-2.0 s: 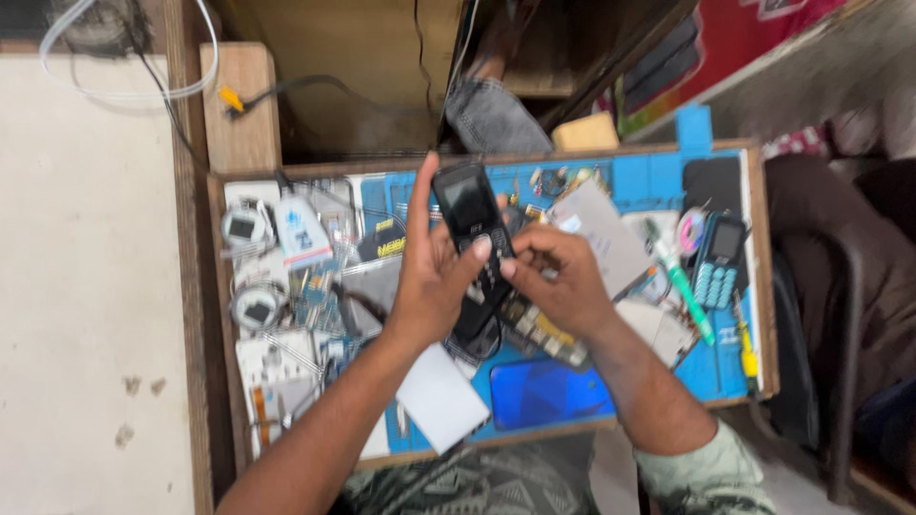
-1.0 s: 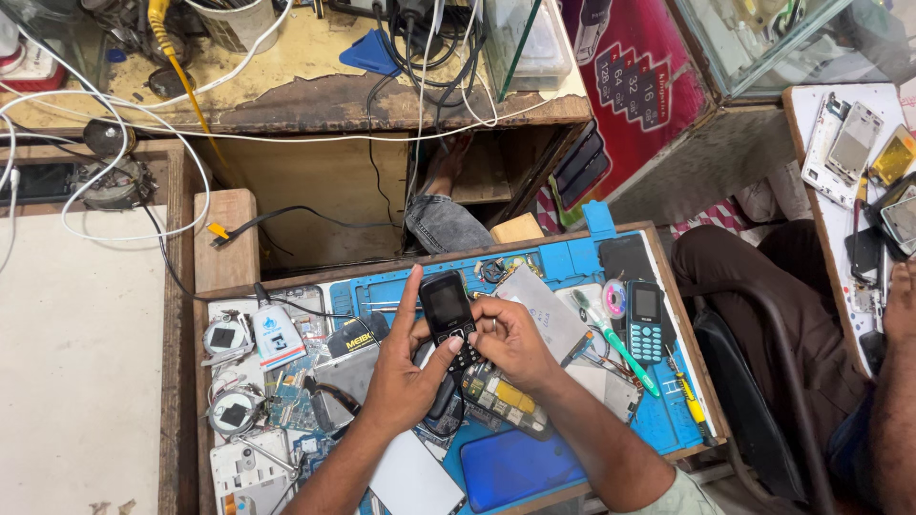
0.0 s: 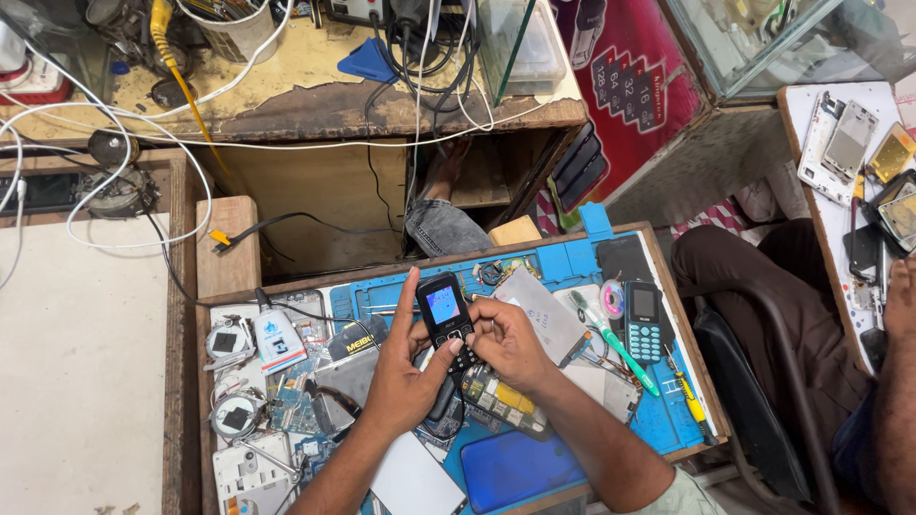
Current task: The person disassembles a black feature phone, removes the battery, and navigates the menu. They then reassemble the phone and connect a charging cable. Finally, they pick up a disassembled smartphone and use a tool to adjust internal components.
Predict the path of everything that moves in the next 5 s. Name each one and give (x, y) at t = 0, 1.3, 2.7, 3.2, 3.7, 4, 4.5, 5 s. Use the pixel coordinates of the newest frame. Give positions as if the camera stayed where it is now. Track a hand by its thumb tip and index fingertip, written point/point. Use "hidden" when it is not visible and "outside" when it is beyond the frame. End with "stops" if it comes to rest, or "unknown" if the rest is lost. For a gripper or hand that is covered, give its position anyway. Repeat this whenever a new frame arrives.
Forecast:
black feature phone: (448, 323) (445, 323) (446, 318) (447, 323) (446, 332) (444, 335) (411, 335) (402, 336)
black charging cable: (461, 413) (460, 415) (461, 415) (462, 421) (469, 430) (473, 422) (457, 424) (442, 425)
left hand: (457, 345)/(410, 273) (454, 343)/(407, 271) (453, 339)/(408, 263) (449, 336)/(409, 267) (445, 342)/(410, 282) (451, 341)/(411, 277) (394, 319)/(390, 262) (381, 312)/(372, 265)
right hand: (469, 340)/(464, 335) (461, 337)/(461, 335) (460, 330)/(458, 329) (460, 333)/(461, 332) (458, 359)/(471, 344) (451, 386)/(467, 355) (471, 352)/(468, 338) (441, 380)/(445, 349)

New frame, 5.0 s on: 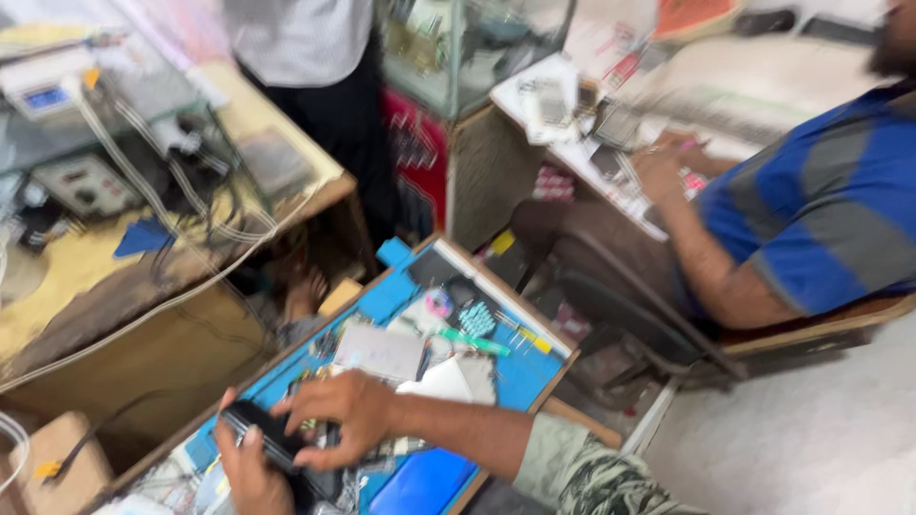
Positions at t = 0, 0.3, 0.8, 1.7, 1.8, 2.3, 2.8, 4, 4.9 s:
black feature phone: (272, 443) (273, 432) (274, 431) (274, 435) (275, 436) (266, 428) (280, 430) (300, 440) (288, 448)
left hand: (254, 435)/(232, 398) (264, 423)/(232, 392) (280, 422)/(234, 397) (278, 426)/(230, 400) (278, 427)/(230, 401) (285, 427)/(226, 400) (292, 430)/(226, 404) (317, 444)/(245, 414) (298, 447)/(237, 409)
right hand: (307, 460)/(299, 431) (315, 460)/(290, 429) (327, 454)/(293, 428) (328, 454)/(294, 431) (329, 454)/(293, 432) (314, 470)/(301, 429) (317, 463)/(317, 423) (330, 460)/(327, 437) (321, 483)/(307, 448)

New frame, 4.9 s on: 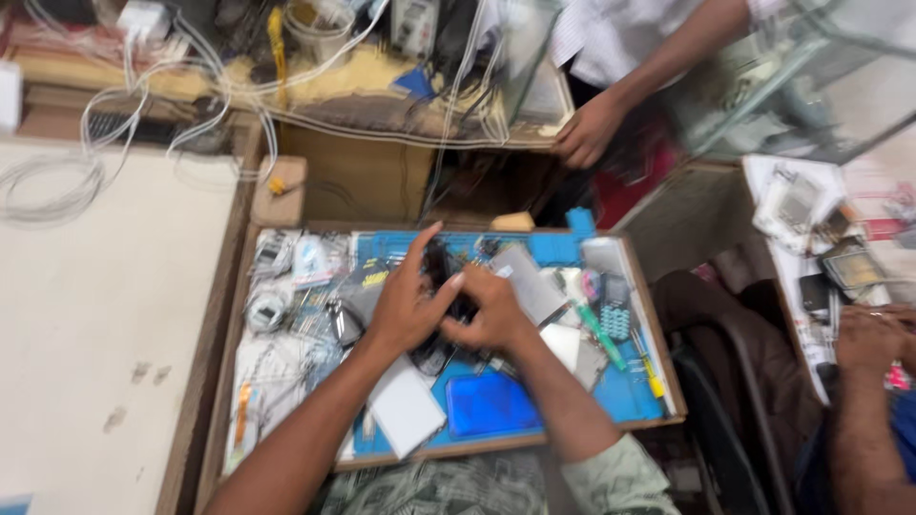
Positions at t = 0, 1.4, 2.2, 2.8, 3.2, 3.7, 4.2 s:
black feature phone: (444, 279) (437, 265) (434, 264) stops
left hand: (456, 281)/(436, 226) (439, 265)/(419, 224) (443, 268)/(412, 218) (437, 257)/(400, 212) (442, 261)/(405, 214) (456, 287)/(406, 211) (454, 282)/(404, 211)
right hand: (444, 321)/(450, 291) (447, 314)/(450, 283) (454, 311)/(452, 285) (454, 299)/(447, 279) (456, 300)/(449, 278) (462, 294)/(454, 274) (460, 292)/(452, 274)

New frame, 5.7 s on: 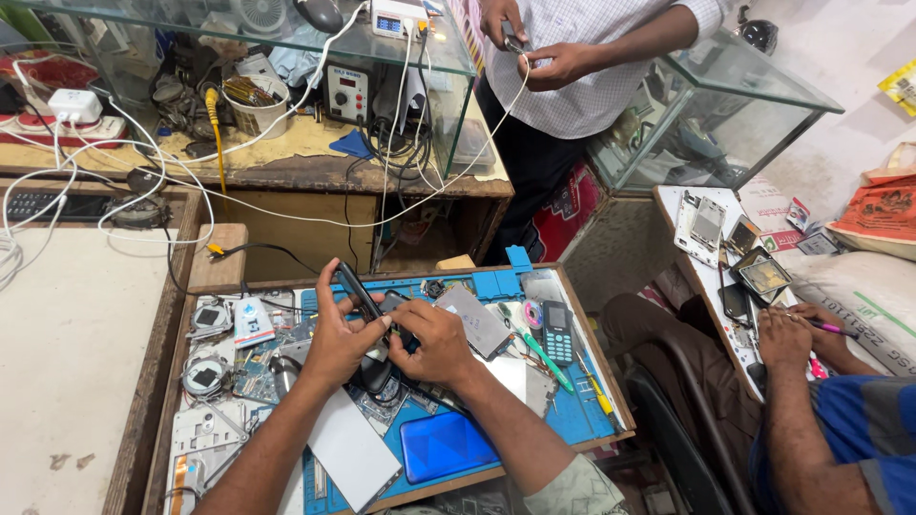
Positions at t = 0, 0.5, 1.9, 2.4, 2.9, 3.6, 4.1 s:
black feature phone: (362, 300) (360, 302) (370, 305) (379, 316) (384, 318) (387, 321) (362, 305)
black phone back cover: hidden hidden hidden hidden hidden (399, 310) (428, 291)
left hand: (383, 322)/(334, 266) (384, 323)/(333, 263) (397, 332)/(346, 263) (399, 346)/(362, 268) (404, 349)/(366, 268) (403, 356)/(368, 276) (365, 295)/(360, 262)
right hand: (394, 338)/(391, 318) (395, 339)/(393, 320) (401, 337)/(391, 313) (408, 325)/(395, 302) (406, 329)/(392, 307) (409, 316)/(400, 303) (437, 285)/(434, 279)

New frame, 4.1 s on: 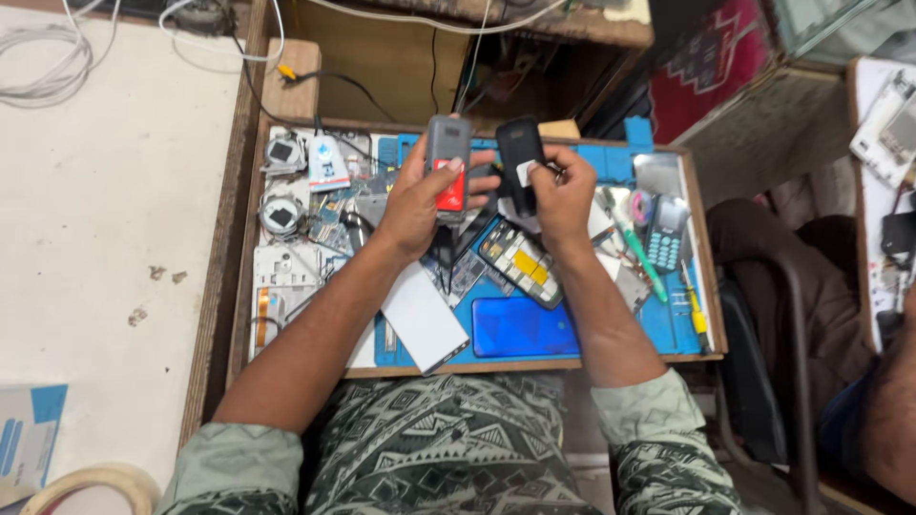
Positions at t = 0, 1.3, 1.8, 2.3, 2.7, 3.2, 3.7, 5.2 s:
black feature phone: (448, 169) (459, 173) (470, 184) (480, 188) (481, 200) (489, 201) (507, 190) (488, 177)
black phone back cover: (521, 166) (502, 178) (511, 202) (510, 195) (485, 199) (491, 200) (508, 189) (489, 176)
left hand: (455, 158)/(451, 115) (493, 185)/(473, 146) (500, 202)/(489, 161) (495, 203)/(482, 139) (493, 213)/(489, 144) (498, 204)/(501, 154) (502, 203)/(514, 190) (500, 206)/(483, 160)
right hand: (532, 161)/(530, 153) (542, 162)/(513, 163) (538, 186)/(508, 169) (516, 166)/(514, 169) (495, 173)/(498, 183) (516, 159)/(507, 174) (543, 149)/(535, 170) (519, 164)/(516, 182)

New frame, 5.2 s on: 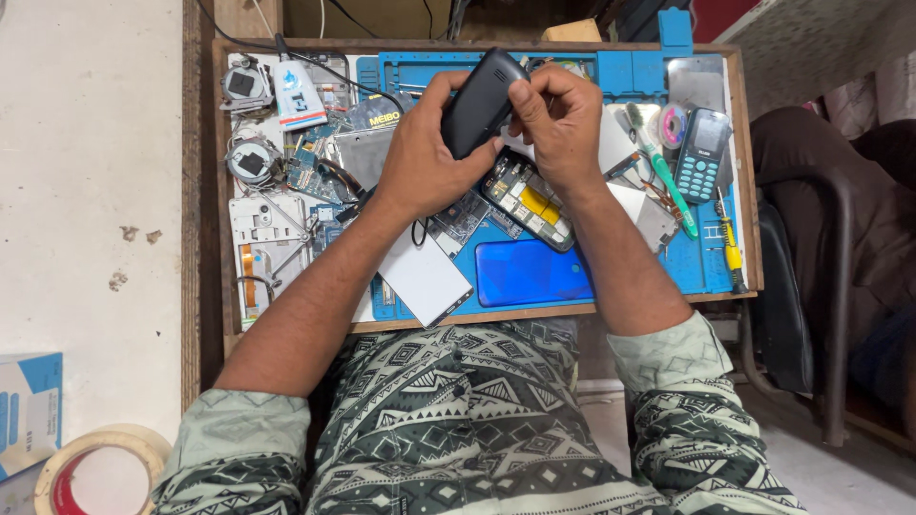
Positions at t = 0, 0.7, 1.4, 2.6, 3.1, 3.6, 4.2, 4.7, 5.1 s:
black feature phone: (481, 104) (393, 70) (416, 80) (425, 101) (424, 96) (415, 89) (433, 97) stops
black charging cable: (419, 233) (444, 200) (441, 213) (437, 231) (436, 226) (439, 228) (443, 231) (429, 238) (432, 242)
left hand: (497, 141)/(474, 83) (393, 53)/(424, 39) (423, 67)/(450, 52) (428, 80)/(457, 66) (428, 81)/(457, 67) (417, 74)/(447, 60) (422, 71)/(466, 68) (433, 73)/(462, 78) (430, 75)/(443, 42)
right hand: (519, 85)/(516, 108) (512, 86)/(519, 72) (489, 115)/(487, 85) (474, 131)/(469, 100) (473, 134)/(467, 103) (464, 136)/(459, 106) (473, 138)/(468, 112) (468, 141)/(463, 115) (468, 140)/(464, 119)

